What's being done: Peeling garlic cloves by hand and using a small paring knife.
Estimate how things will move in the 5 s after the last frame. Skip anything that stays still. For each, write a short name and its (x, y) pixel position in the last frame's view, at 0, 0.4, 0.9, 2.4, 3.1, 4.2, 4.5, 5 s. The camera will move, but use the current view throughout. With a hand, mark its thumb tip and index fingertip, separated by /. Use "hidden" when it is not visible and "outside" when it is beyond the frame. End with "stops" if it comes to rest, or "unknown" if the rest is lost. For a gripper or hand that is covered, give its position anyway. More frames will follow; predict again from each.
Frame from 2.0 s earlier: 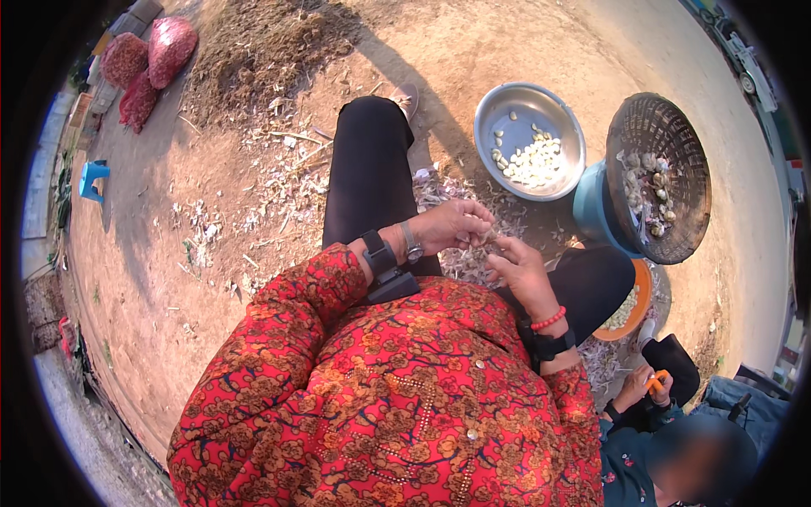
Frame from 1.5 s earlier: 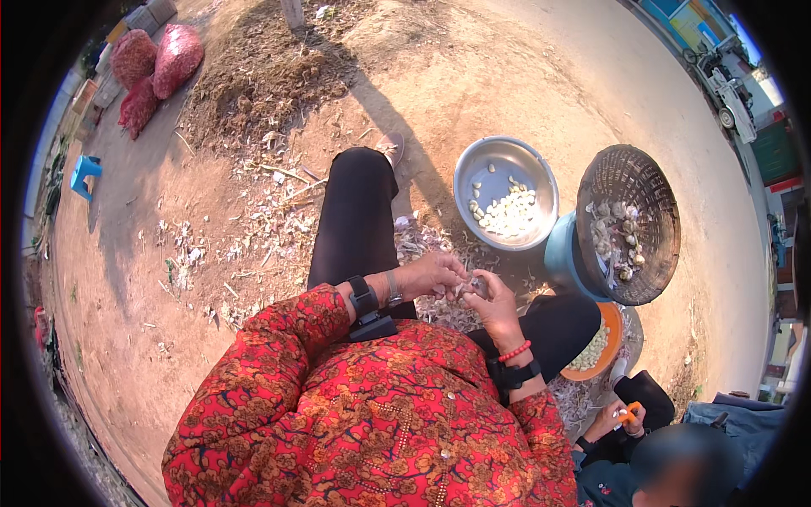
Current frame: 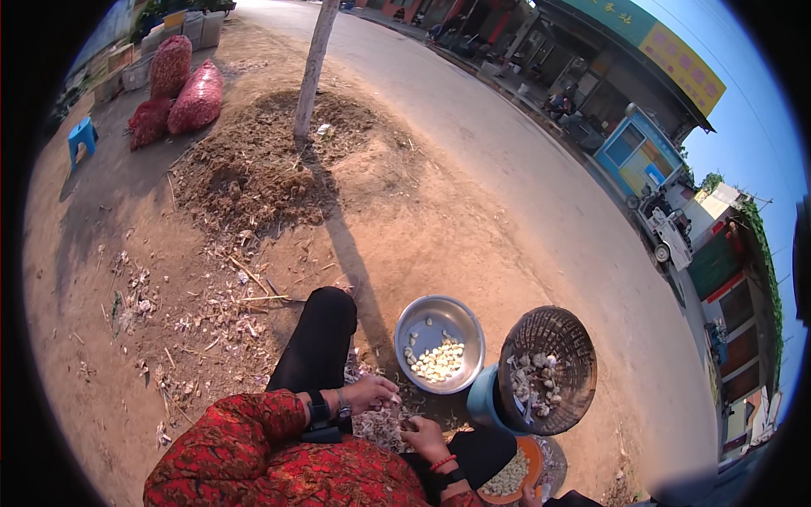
small metal paring knife: (408, 426) (410, 405) (411, 410) (409, 414) stops
right hand: (402, 428)/(406, 425) (402, 409)/(403, 404) (400, 409)/(408, 412) (401, 417)/(397, 416) (405, 416)/(398, 420) (408, 418)/(408, 409) stops

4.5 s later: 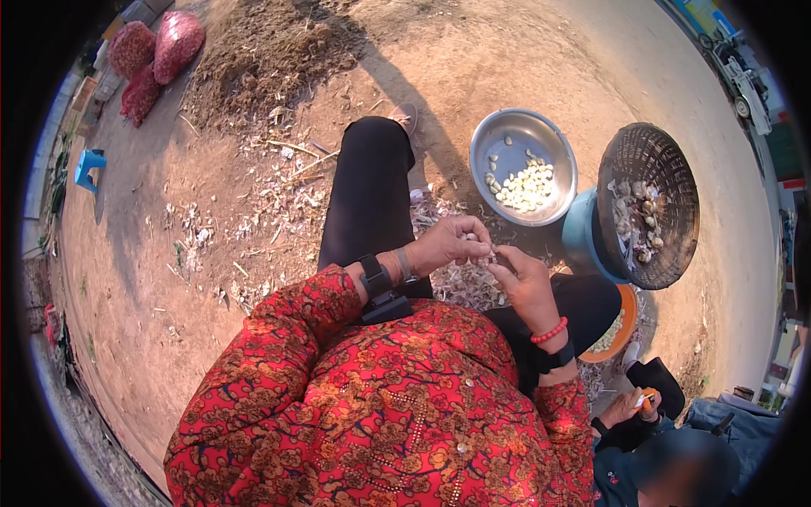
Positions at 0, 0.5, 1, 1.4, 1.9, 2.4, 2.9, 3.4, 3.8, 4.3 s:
garlic clove: (489, 257) (489, 256) (489, 249) (490, 252) (485, 241) (484, 263) (485, 253) stops
left hand: (486, 249)/(485, 248) (484, 250)/(482, 250) (486, 242)/(486, 239) (487, 256)/(490, 248) (484, 243)/(488, 241) (482, 272)/(479, 258) (483, 259)/(480, 252) (483, 248)/(484, 245) stops
right hand: (492, 268)/(493, 256) (495, 269)/(493, 256) (495, 266)/(490, 259) (493, 260)/(485, 258) (499, 264)/(493, 260) (492, 273)/(492, 268) (497, 274)/(495, 275) (494, 272)/(489, 264) (493, 267)/(486, 267) (490, 265)/(483, 261)

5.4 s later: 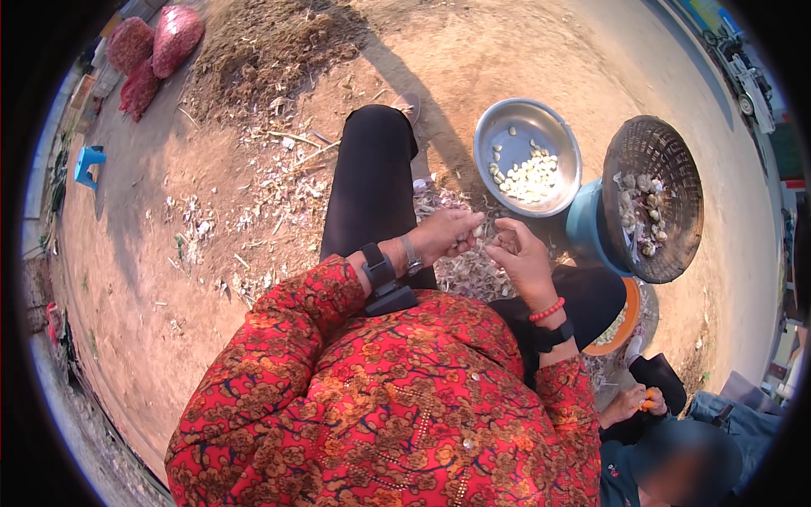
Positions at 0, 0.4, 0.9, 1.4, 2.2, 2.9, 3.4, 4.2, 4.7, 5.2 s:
small metal paring knife: (492, 229) (494, 235) (552, 211) (504, 241) (497, 251) (510, 256) (498, 247) (503, 260) (494, 260) (497, 259)
garlic clove: (479, 218) (480, 238) (535, 219) hidden hidden hidden hidden hidden hidden hidden
left hand: (478, 213)/(475, 234) (481, 227)/(477, 246) (475, 219)/(483, 224) (476, 238)/(485, 238) (482, 235)/(486, 236) (485, 242)/(485, 241) (488, 243)/(486, 243) (486, 235)/(486, 237) (486, 245)/(483, 247) (486, 244)/(484, 247)
right hand: (484, 254)/(492, 227) (480, 242)/(484, 238) (536, 216)/(546, 202) (497, 251)/(503, 233) (496, 262)/(495, 247) (498, 266)/(503, 248) (487, 257)/(495, 257) (496, 267)/(498, 252) (492, 268)/(495, 255) (495, 266)/(492, 256)

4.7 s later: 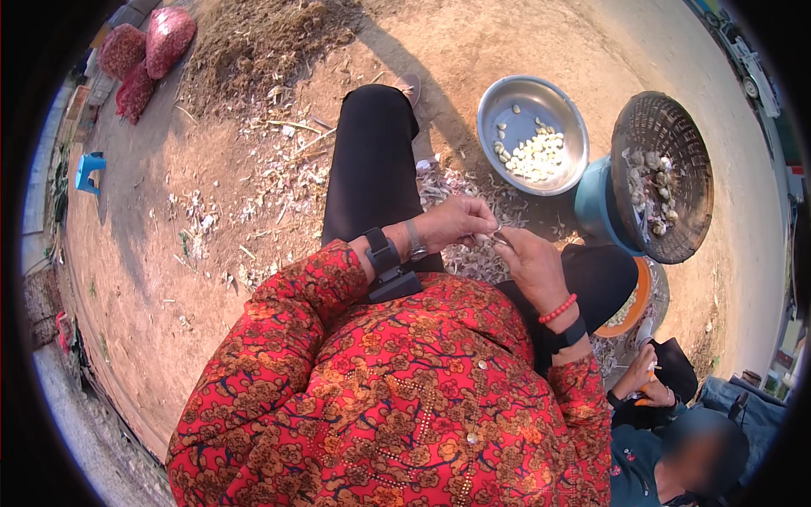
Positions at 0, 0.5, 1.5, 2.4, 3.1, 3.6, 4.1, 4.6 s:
small metal paring knife: (502, 240) (504, 238) (505, 226) (520, 233) (503, 250) (512, 236) stops
garlic clove: (488, 234) (489, 235) (499, 220) (497, 226) (495, 224) (493, 223) (498, 232) (501, 234)
left hand: (493, 225)/(490, 227) (493, 224)/(491, 227) (496, 216)/(501, 218) (496, 228)/(492, 224) (486, 255)/(487, 244) (494, 226)/(496, 223) (495, 231)/(496, 228) (497, 234)/(497, 228)
right hand: (499, 249)/(503, 234) (502, 246)/(500, 235) (506, 234)/(496, 226) (517, 244)/(516, 234) (499, 257)/(502, 257) (510, 250)/(509, 243) (507, 245)/(501, 238) (509, 241)/(503, 239)

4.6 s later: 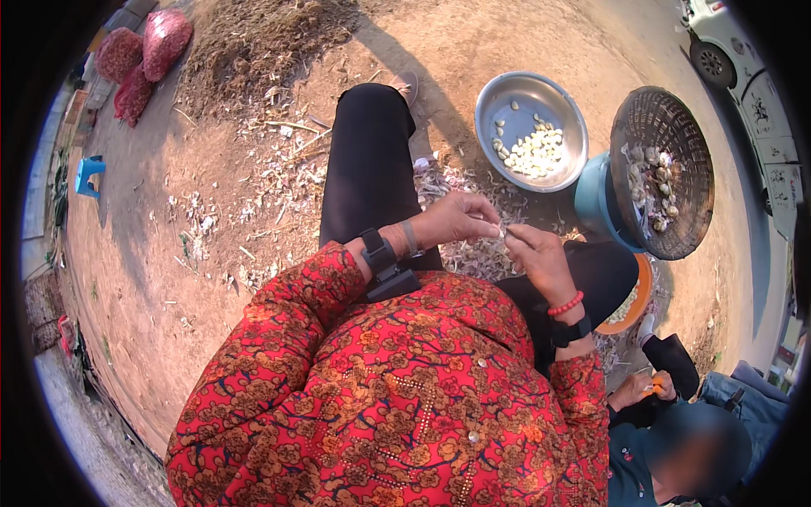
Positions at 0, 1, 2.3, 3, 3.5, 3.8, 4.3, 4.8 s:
small metal paring knife: (511, 233) (506, 225) (508, 225) (514, 236) (503, 211) (573, 169) (522, 208) (508, 228)
garlic clove: (499, 232) (491, 225) (501, 226) (481, 200) (489, 213) (547, 172) hidden hidden
left hand: (495, 232)/(495, 226) (495, 235)/(490, 218) (495, 225)/(502, 221) (480, 188)/(480, 197) (490, 205)/(486, 214) (480, 187)/(484, 204) (482, 203)/(490, 201) (482, 200)/(484, 218)
right hand: (508, 239)/(502, 237) (505, 233)/(505, 225) (505, 239)/(496, 231) (504, 250)/(506, 217) (489, 218)/(493, 215) (551, 172)/(552, 170) (529, 204)/(517, 208) (504, 234)/(503, 223)

